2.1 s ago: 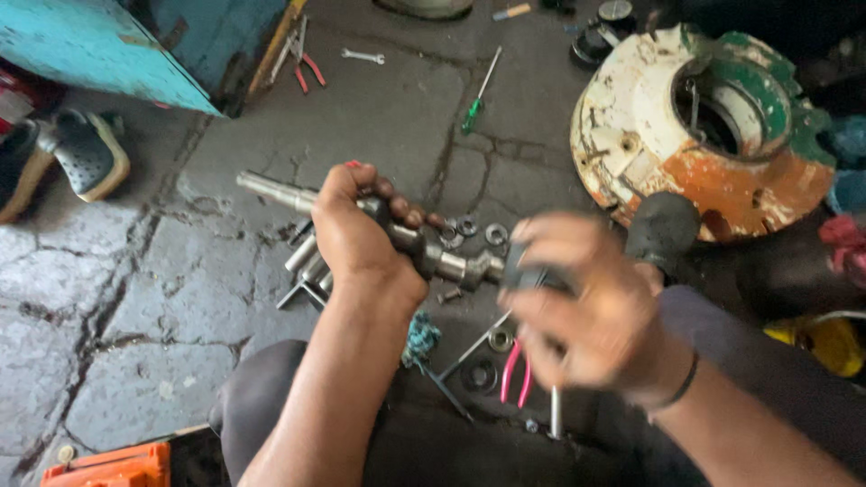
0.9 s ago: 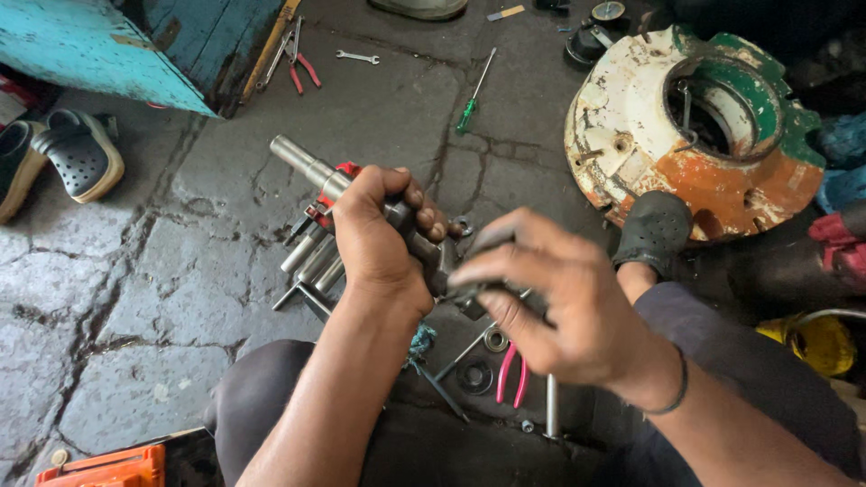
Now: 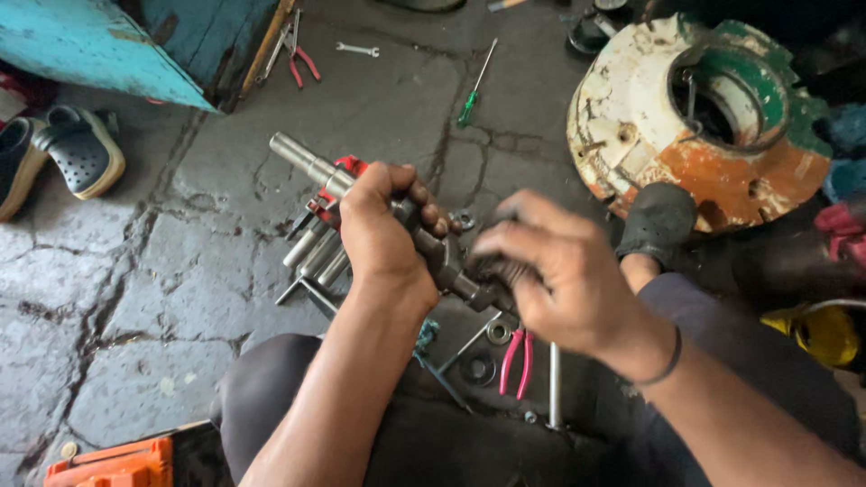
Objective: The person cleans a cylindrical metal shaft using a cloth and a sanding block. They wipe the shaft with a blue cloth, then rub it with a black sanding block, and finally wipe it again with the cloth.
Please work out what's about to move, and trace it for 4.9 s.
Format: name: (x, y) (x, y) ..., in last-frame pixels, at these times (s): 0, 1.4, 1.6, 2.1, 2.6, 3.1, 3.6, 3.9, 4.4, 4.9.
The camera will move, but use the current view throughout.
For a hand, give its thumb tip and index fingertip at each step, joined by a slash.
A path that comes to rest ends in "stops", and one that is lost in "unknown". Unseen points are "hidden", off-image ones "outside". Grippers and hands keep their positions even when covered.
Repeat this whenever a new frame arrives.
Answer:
steel crankshaft: (421, 241) (411, 246) (406, 246) (402, 247) (407, 246) (411, 247) (411, 247) (416, 248) (412, 246) (406, 247)
black sanding pad: (495, 262) (484, 275) (480, 271) (471, 291) (472, 284) (470, 281) (469, 287) (497, 244) (489, 259) (487, 264)
right hand: (507, 267)/(465, 256) (511, 286)/(477, 282) (511, 283)/(467, 286) (484, 301)/(452, 298) (493, 313)/(455, 297) (486, 305)/(447, 298) (474, 302)/(433, 292) (518, 262)/(485, 265) (516, 265)/(471, 263) (527, 285)/(484, 282)

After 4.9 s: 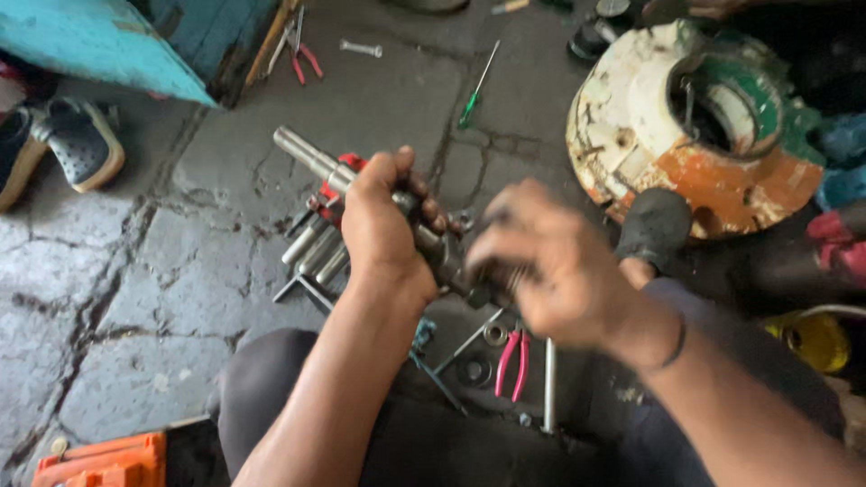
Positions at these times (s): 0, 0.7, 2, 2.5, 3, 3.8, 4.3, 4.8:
black sanding pad: (498, 254) (498, 236) (485, 240) (482, 233) (485, 238) (499, 239) (507, 243) (504, 246)
right hand: (537, 276)/(494, 272) (512, 257)/(475, 260) (504, 256)/(467, 255) (494, 257)/(453, 261) (510, 268)/(464, 268) (510, 256)/(470, 258) (515, 268)/(475, 261) (523, 272)/(475, 266)

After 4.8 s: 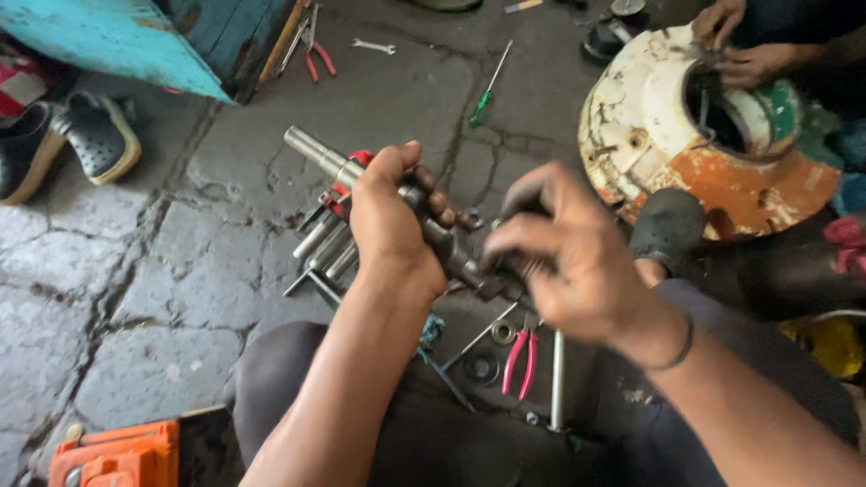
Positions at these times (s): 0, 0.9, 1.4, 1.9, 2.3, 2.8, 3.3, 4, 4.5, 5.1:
black sanding pad: (516, 241) (505, 254) (509, 228) (522, 235) (510, 239) (512, 229) (523, 227) (509, 253) (513, 232) (500, 250)
right hand: (534, 268)/(486, 261) (523, 286)/(484, 281) (511, 259)/(472, 261) (510, 256)/(475, 255) (534, 289)/(489, 279) (519, 266)/(476, 265) (520, 243)/(476, 239) (530, 270)/(488, 272) (515, 255)/(481, 259) (508, 262)/(477, 272)

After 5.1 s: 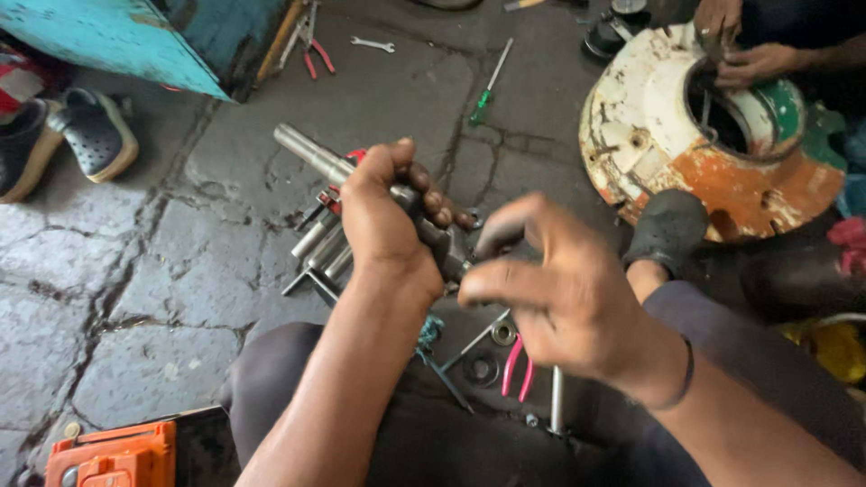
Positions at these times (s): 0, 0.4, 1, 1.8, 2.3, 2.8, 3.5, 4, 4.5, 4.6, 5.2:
steel crankshaft: (422, 227) (430, 225) (428, 237) (434, 220) (437, 235) (448, 242) (445, 245) (437, 234) (434, 232) (436, 233) (444, 234)
black sanding pad: (499, 253) (512, 232) (563, 196) (568, 251) (539, 265) (527, 260) (537, 268) (542, 230) (546, 223) (552, 230) (514, 264)
left hand: (403, 141)/(410, 175) (409, 141)/(414, 174) (395, 144)/(407, 181) (403, 140)/(437, 170) (397, 140)/(430, 180) (419, 146)/(440, 170) (403, 142)/(438, 180) (413, 146)/(444, 175) (410, 155)/(438, 175) (414, 155)/(439, 174) (426, 160)/(449, 179)
right hand: (508, 266)/(476, 275) (519, 252)/(467, 238) (554, 203)/(542, 186) (547, 268)/(552, 259) (545, 244)/(492, 250) (559, 263)/(475, 276) (571, 213)/(491, 263) (594, 201)/(522, 206) (543, 220)/(533, 219) (529, 241)/(527, 230) (522, 269)/(506, 256)

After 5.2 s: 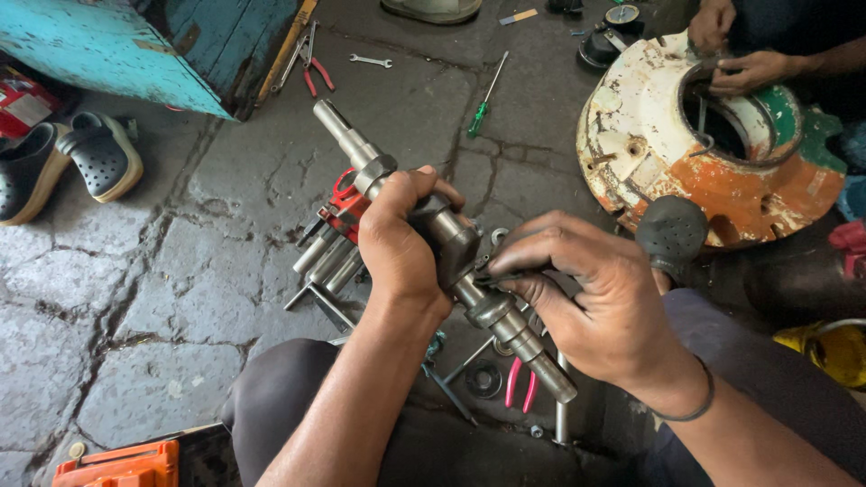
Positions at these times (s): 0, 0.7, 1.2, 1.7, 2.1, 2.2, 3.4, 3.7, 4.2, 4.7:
steel crankshaft: (438, 246) (435, 242) (427, 234) (423, 228) (424, 228) (422, 228) (424, 230) (426, 232) (426, 233) (432, 242)
black sanding pad: (507, 276) (514, 283) (495, 284) (492, 277) (504, 260) (497, 260) (514, 259) (523, 260) (493, 270) (492, 270)
left hand: (418, 173)/(442, 191) (423, 174)/(443, 191) (422, 174)/(437, 193) (411, 179)/(427, 184) (410, 177)/(426, 178) (410, 173)/(428, 180) (404, 172)/(429, 182) stops
right hand: (516, 280)/(499, 268) (531, 287)/(509, 271) (502, 323)/(476, 294) (497, 307)/(474, 276) (513, 287)/(486, 259) (511, 290)/(485, 266) (528, 273)/(504, 253) (514, 268)/(500, 258) (522, 275)/(491, 263) (500, 285)/(483, 266)

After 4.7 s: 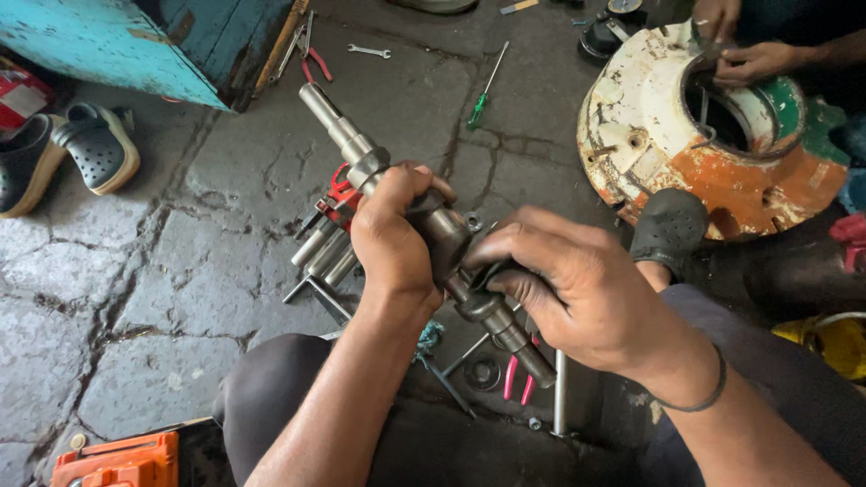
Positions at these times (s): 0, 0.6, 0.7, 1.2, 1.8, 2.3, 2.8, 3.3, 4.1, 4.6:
steel crankshaft: (429, 237) (430, 229) (427, 237) (421, 234) (426, 227) (416, 224) (426, 226) (424, 228) (428, 226) (429, 222)
left hand: (412, 170)/(430, 179) (421, 174)/(443, 187) (417, 174)/(439, 181) (403, 168)/(431, 181) (418, 174)/(440, 189) (414, 172)/(432, 181) (419, 177)/(443, 188) (419, 175)/(439, 180) (419, 179)/(447, 193) (425, 169)/(443, 191)
right hand: (499, 282)/(481, 263) (525, 276)/(480, 270) (516, 286)/(474, 275) (537, 262)/(498, 253) (509, 290)/(474, 287) (516, 286)/(485, 280) (518, 281)/(482, 283) (514, 277)/(475, 278) (501, 301)/(465, 287) (512, 305)/(482, 291)

